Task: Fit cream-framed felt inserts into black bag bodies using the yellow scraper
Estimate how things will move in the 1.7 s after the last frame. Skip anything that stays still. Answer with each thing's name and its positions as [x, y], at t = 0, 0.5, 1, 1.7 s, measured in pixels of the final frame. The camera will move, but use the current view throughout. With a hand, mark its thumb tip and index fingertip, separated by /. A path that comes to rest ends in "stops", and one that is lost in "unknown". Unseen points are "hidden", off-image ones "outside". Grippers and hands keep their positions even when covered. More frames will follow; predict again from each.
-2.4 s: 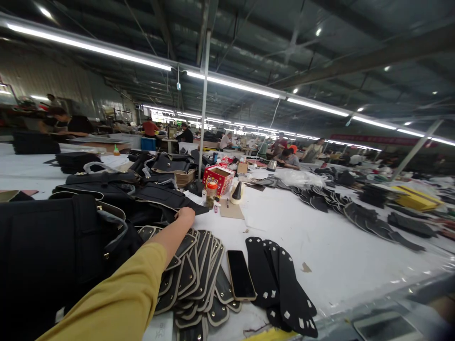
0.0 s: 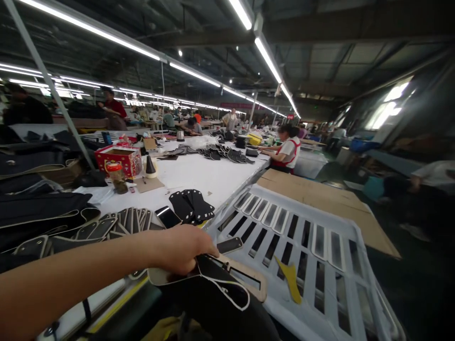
black bag body with cream-rimmed opening: [217, 298] [206, 295] [219, 259] [261, 307]
left hand: [194, 262]/[219, 265] [207, 224]/[214, 224] [216, 201]/[214, 204] [279, 272]/[271, 260]

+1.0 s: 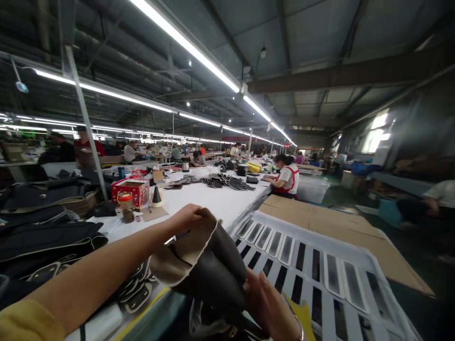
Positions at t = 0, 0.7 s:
black bag body with cream-rimmed opening: [210, 270] [239, 305]
left hand: [209, 221]/[209, 224] [255, 275]/[253, 269]
right hand: [256, 270]/[233, 272] [245, 252]/[252, 255]

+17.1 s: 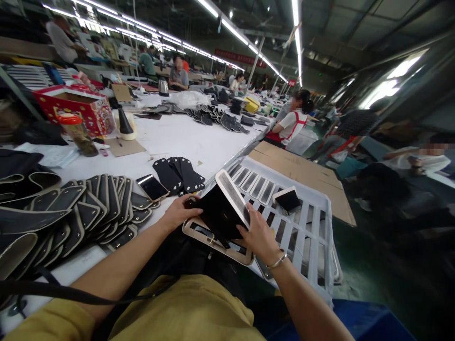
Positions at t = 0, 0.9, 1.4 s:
black bag body with cream-rimmed opening: [210, 254] [210, 257] [199, 255]
cream-framed felt insert with black pouch: [224, 208] [221, 232] [211, 234]
left hand: [204, 211]/[200, 201] [199, 225]/[200, 222] [187, 224]/[190, 226]
right hand: [241, 226]/[246, 205] [251, 245]/[238, 227] [229, 250]/[221, 231]

